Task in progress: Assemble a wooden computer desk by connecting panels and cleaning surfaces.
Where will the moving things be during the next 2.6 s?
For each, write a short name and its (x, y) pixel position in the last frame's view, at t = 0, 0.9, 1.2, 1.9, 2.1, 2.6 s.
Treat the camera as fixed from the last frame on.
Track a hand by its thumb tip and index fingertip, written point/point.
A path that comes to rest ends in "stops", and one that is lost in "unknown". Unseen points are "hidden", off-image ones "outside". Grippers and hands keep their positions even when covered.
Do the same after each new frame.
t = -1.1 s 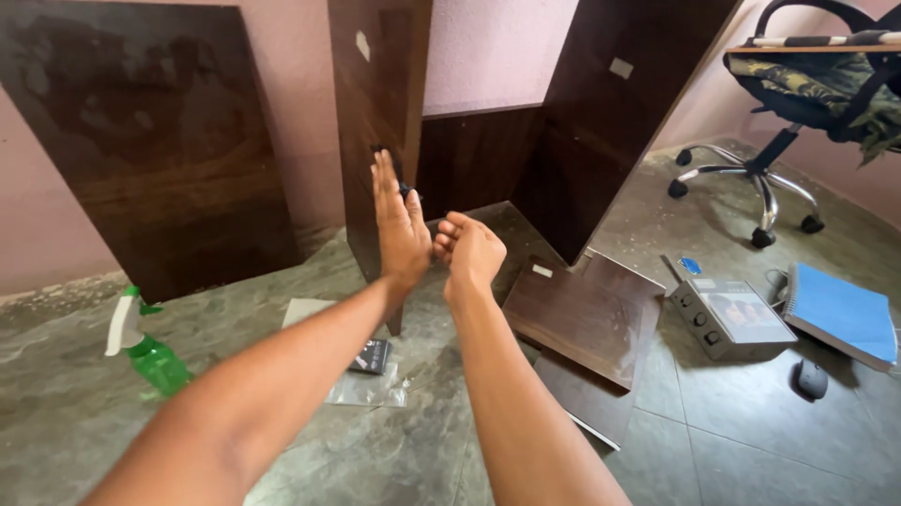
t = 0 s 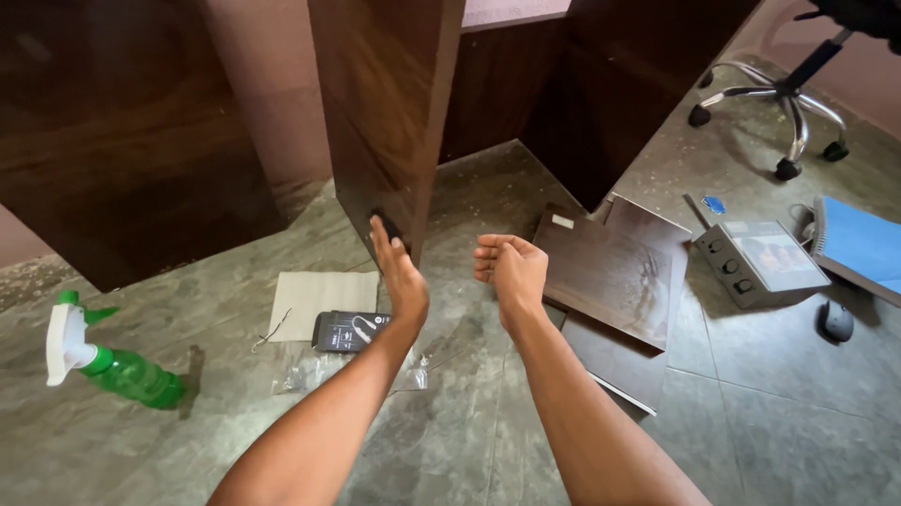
small black cleaning cloth: (389, 231) (375, 228) (372, 227) (374, 179) (359, 168) hidden
left hand: (394, 242)/(376, 218) (382, 198)/(368, 174) (353, 205)/(349, 197) (355, 164)/(347, 142) (350, 156)/(339, 132) (324, 141)/(320, 136)
right hand: (504, 246)/(482, 243) (466, 197)/(446, 194) (394, 195)/(413, 203) (362, 214)/(384, 240) (364, 219)/(385, 243) (368, 224)/(388, 247)

